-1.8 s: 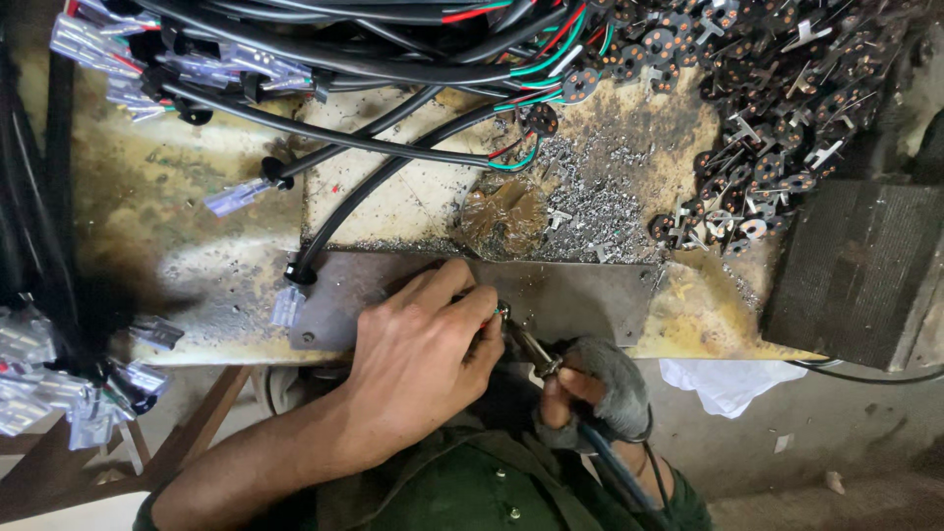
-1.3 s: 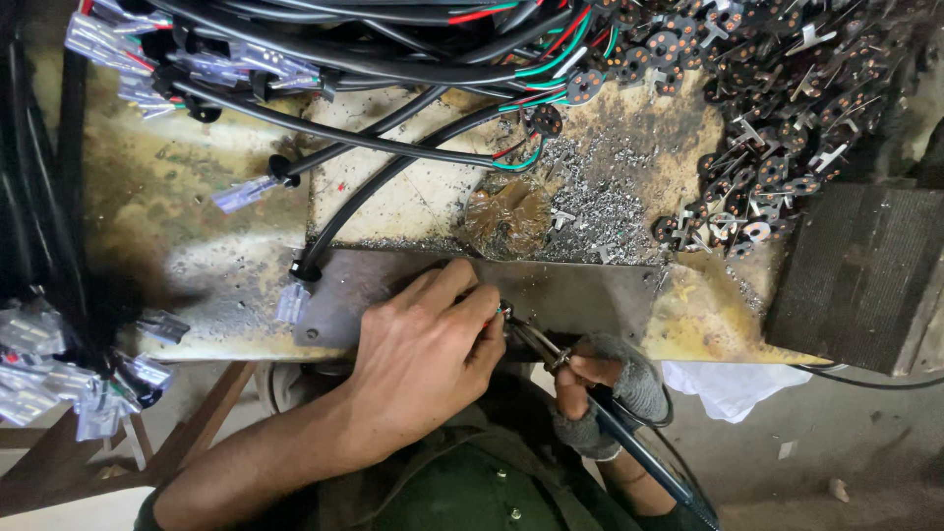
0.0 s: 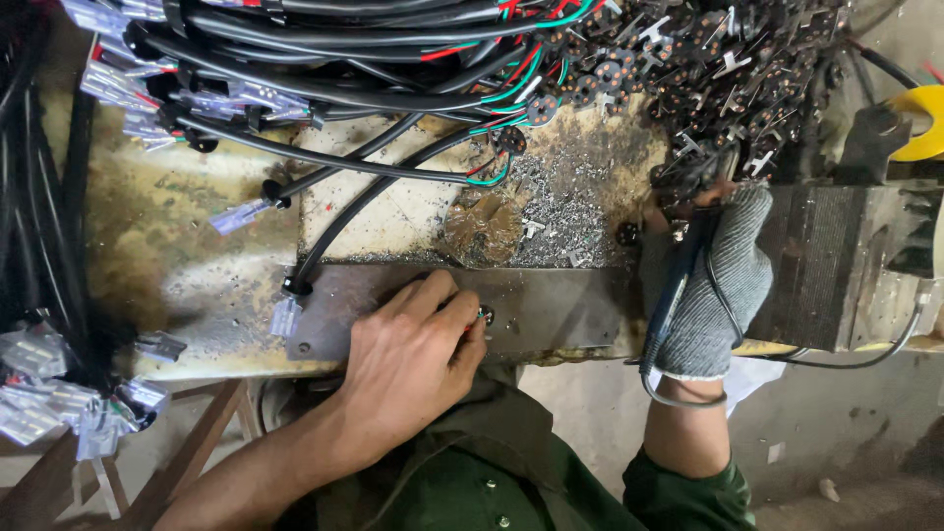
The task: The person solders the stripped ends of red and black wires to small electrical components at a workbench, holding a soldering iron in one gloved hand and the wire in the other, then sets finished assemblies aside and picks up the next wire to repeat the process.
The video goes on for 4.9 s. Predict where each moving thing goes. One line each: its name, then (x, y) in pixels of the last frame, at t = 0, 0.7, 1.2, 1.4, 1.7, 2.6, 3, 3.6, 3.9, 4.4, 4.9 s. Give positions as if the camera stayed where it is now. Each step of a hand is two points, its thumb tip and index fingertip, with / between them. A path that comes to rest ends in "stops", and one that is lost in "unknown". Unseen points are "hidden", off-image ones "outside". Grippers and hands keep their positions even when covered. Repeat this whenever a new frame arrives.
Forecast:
blue-handled soldering iron: (676, 283) (610, 363) (579, 360) (529, 375) (580, 319) (577, 343) (586, 340) (575, 349) (577, 350) (586, 352) (602, 358)
black cable with colored wires and clear terminals: hidden hidden hidden hidden hidden hidden (399, 358) outside stops
black cable with colored wires and clear terminals: hidden hidden hidden hidden hidden hidden hidden hidden hidden (115, 443) (460, 362)
small round black component with metal tab: (485, 314) (485, 314) hidden hidden hidden (495, 302) (464, 329) hidden hidden hidden hidden
small round black component with metal tab: hidden hidden hidden hidden hidden (537, 276) (544, 281) (552, 286) (562, 282) (544, 287) (544, 287)
left hand: (479, 329)/(462, 322) (475, 327)/(458, 325) (474, 327)/(457, 325) (471, 331)/(457, 323) (481, 326)/(463, 324) (488, 319)/(474, 315) (422, 362)/(406, 325) (107, 289)/(92, 295) (90, 302)/(68, 320) (257, 310)/(242, 274) (477, 375)/(459, 375)
right hand: (676, 206)/(720, 201) (565, 316)/(600, 302) (577, 325)/(557, 296) (546, 344)/(530, 323) (587, 273)/(576, 268) (512, 310)/(565, 286) (518, 307)/(577, 284) (511, 306)/(565, 290) (513, 303)/(569, 291) (546, 312)/(578, 295) (539, 317)/(585, 307)

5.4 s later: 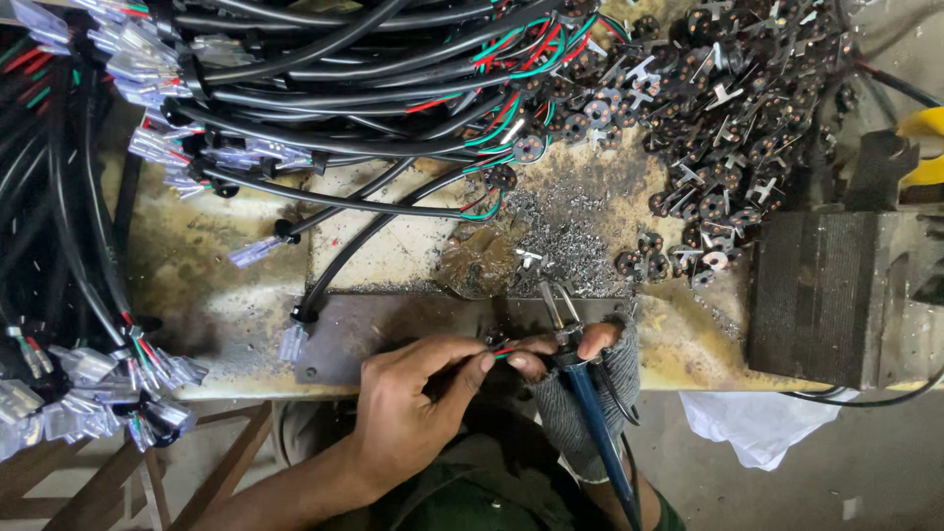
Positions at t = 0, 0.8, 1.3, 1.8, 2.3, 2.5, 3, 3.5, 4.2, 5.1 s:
blue-handled soldering iron: (587, 401) (580, 406) (579, 407) (543, 413) (574, 423) (552, 424) (595, 438) (562, 458) (585, 445) (551, 456)
black cable with colored wires and clear terminals: (443, 378) (447, 379) (442, 378) (438, 325) (425, 366) (433, 377) (443, 370) (455, 365) (459, 360) (459, 353)
left hand: (484, 361)/(478, 348) (485, 353)/(475, 353) (481, 349)/(470, 339) (465, 306)/(445, 307) (472, 349)/(465, 339) (477, 360)/(470, 353) (481, 352)/(469, 345) (479, 356)/(461, 350) (476, 358)/(453, 350) (474, 352)/(453, 345)
right hand: (519, 359)/(574, 348) (510, 357)/(563, 350) (510, 357)/(545, 353) (559, 347)/(537, 369) (529, 399)/(553, 382) (538, 385)/(543, 376) (556, 392)/(576, 379) (538, 413)/(549, 430) (546, 394)/(558, 392) (530, 415)/(538, 415)

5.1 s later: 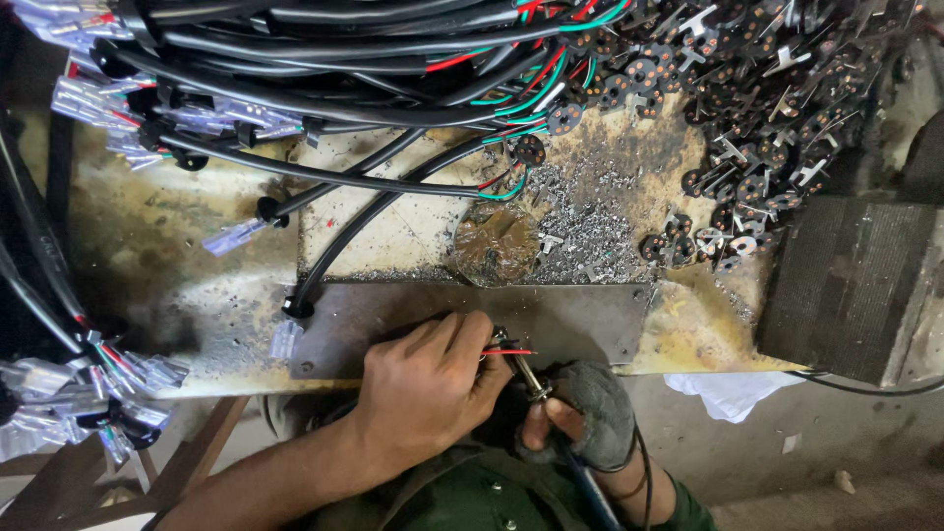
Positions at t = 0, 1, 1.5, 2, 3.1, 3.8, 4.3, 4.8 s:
blue-handled soldering iron: (566, 447) (554, 445) (575, 414) (594, 397) (539, 397) (534, 406) (585, 444) (569, 455)
black cable with colored wires and clear terminals: (484, 355) (483, 363) (481, 360) (460, 375) (464, 359) (443, 373) (460, 376) (455, 368)
left hand: (500, 354)/(478, 347) (500, 356)/(480, 351) (497, 371)/(481, 342) (499, 353)/(496, 335) (485, 332)/(471, 345) (480, 363)/(475, 355) (483, 353)/(471, 355) (476, 359)/(457, 356)
right hand: (544, 404)/(553, 405) (518, 405)/(514, 390) (519, 366)/(567, 361) (517, 345)/(541, 346) (536, 357)/(529, 352) (501, 381)/(521, 361) (537, 389)/(559, 382) (535, 400)/(548, 399)

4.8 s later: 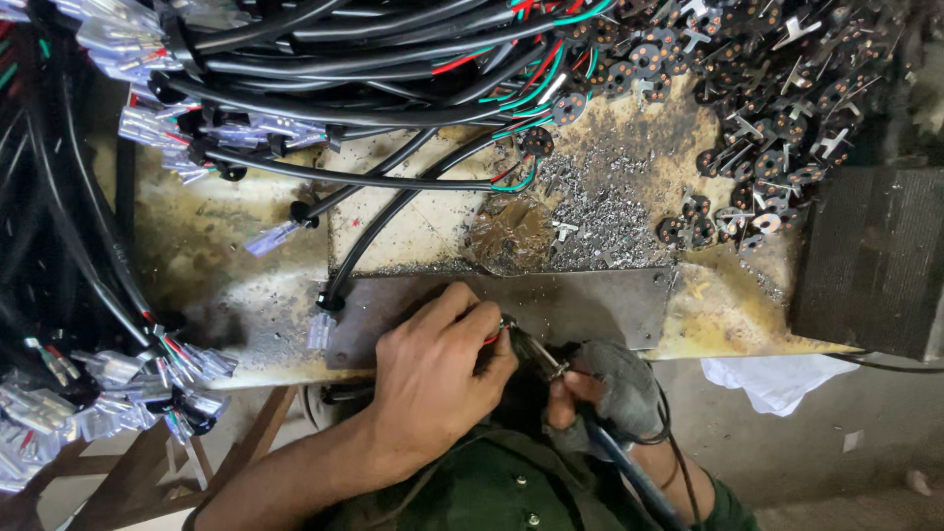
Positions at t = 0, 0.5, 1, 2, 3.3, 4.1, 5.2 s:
blue-handled soldering iron: (602, 432) (609, 434) (612, 429) (605, 431) (650, 379) (639, 370) (628, 369)
black cable with colored wires and clear terminals: (485, 348) (486, 349) (491, 343) (492, 340) (488, 351) (516, 342) (466, 309)
small round black component with metal tab: (506, 322) (506, 322) (506, 322) (506, 322) (506, 322) (540, 321) (583, 313)
left hand: (505, 339)/(487, 337) (507, 336)/(489, 333) (506, 334)/(490, 326) (509, 340)/(491, 334) (516, 342)/(499, 341) (539, 336)/(525, 333) (470, 357)/(457, 331)
right hand: (565, 382)/(578, 378) (570, 391)/(582, 386) (571, 380)/(570, 395) (567, 379)/(582, 368) (621, 321)/(665, 322) (568, 349)/(623, 314) (557, 329)/(613, 312)

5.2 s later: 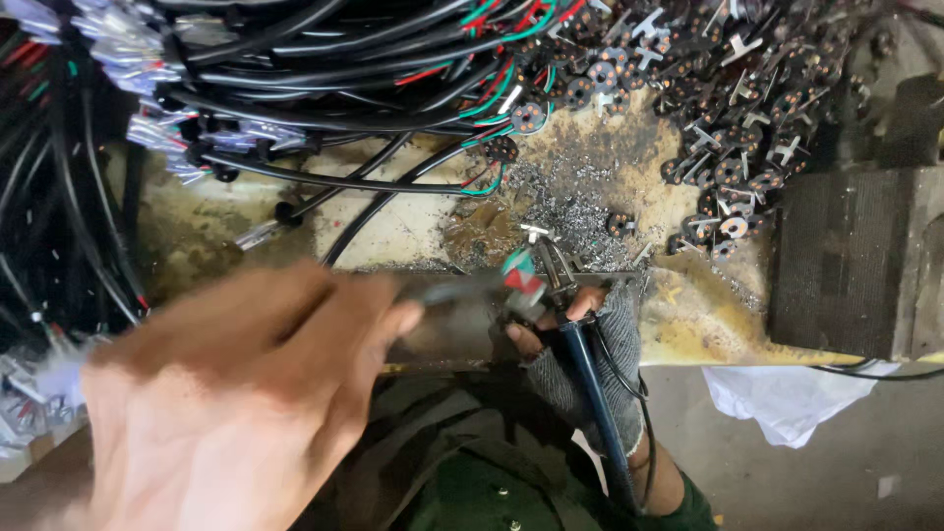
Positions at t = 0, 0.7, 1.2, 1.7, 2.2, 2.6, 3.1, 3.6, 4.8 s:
blue-handled soldering iron: (583, 366) (594, 376) (604, 379) (669, 380) (618, 378) (611, 375) (600, 368) (596, 367) (592, 374)
black cable with colored wires and clear terminals: (410, 295) (340, 165) stops
black cable with colored wires and clear terminals: hidden hidden hidden (486, 393) (456, 395) (454, 365) (492, 344) (454, 357) (431, 274)
small round black component with metal tab: (524, 301) (530, 112) stops
left hand: (385, 322)/(374, 298) (147, 308)/(83, 273) (153, 408)/(96, 392) (412, 446)/(435, 421) (464, 411)/(439, 420) (501, 351)/(496, 339) (496, 333)/(486, 326) (495, 332)/(489, 324) (450, 261)/(438, 253)
right hand: (516, 326)/(568, 308) (525, 336)/(577, 318) (559, 339)/(591, 316) (607, 327)/(676, 327) (522, 353)/(569, 335) (523, 343)/(575, 328) (525, 346)/(588, 314) (520, 337)/(579, 319) (529, 336)/(572, 320)

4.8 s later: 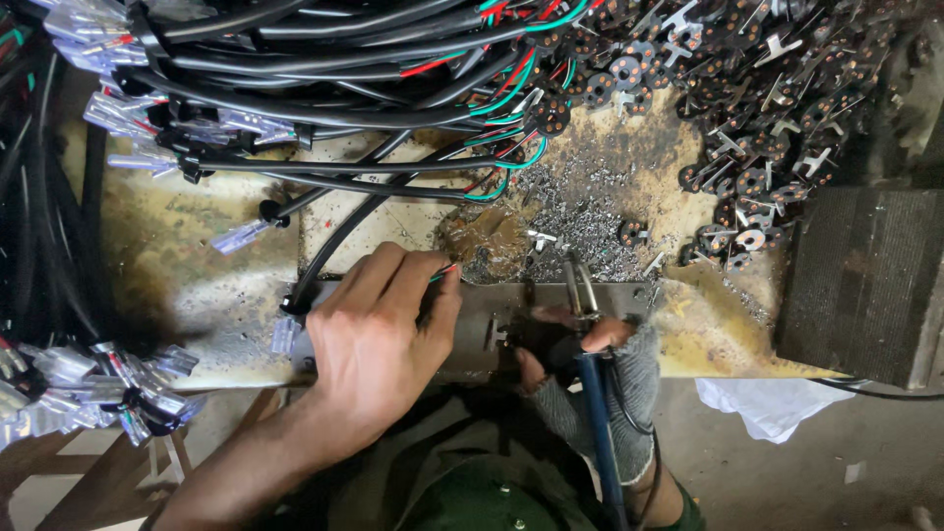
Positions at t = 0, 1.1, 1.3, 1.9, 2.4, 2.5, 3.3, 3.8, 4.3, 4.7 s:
blue-handled soldering iron: (596, 398) (569, 407) (583, 410) (601, 445) (609, 447) (601, 455) (583, 457) (599, 437) (573, 402) (578, 419)
black cable with colored wires and clear terminals: (429, 295) (445, 354) (457, 369) (465, 360) (466, 357) (466, 358) (466, 357) (467, 360) (470, 353) (447, 364)
left hand: (451, 280)/(438, 272) (484, 332)/(469, 331) (496, 349)/(485, 340) (489, 350)/(477, 343) (489, 352)/(477, 339) (489, 351)/(475, 339) (490, 348)/(475, 338) (490, 351)/(476, 340) (485, 369)/(471, 340) (474, 348)/(472, 329)
right hand: (529, 354)/(577, 339) (538, 368)/(556, 341) (539, 373)/(584, 352) (557, 399)/(566, 391) (572, 384)/(572, 386) (570, 398)/(578, 395) (550, 406)/(556, 409) (554, 386)/(586, 367) (496, 344)/(524, 337) (516, 355)/(524, 336)

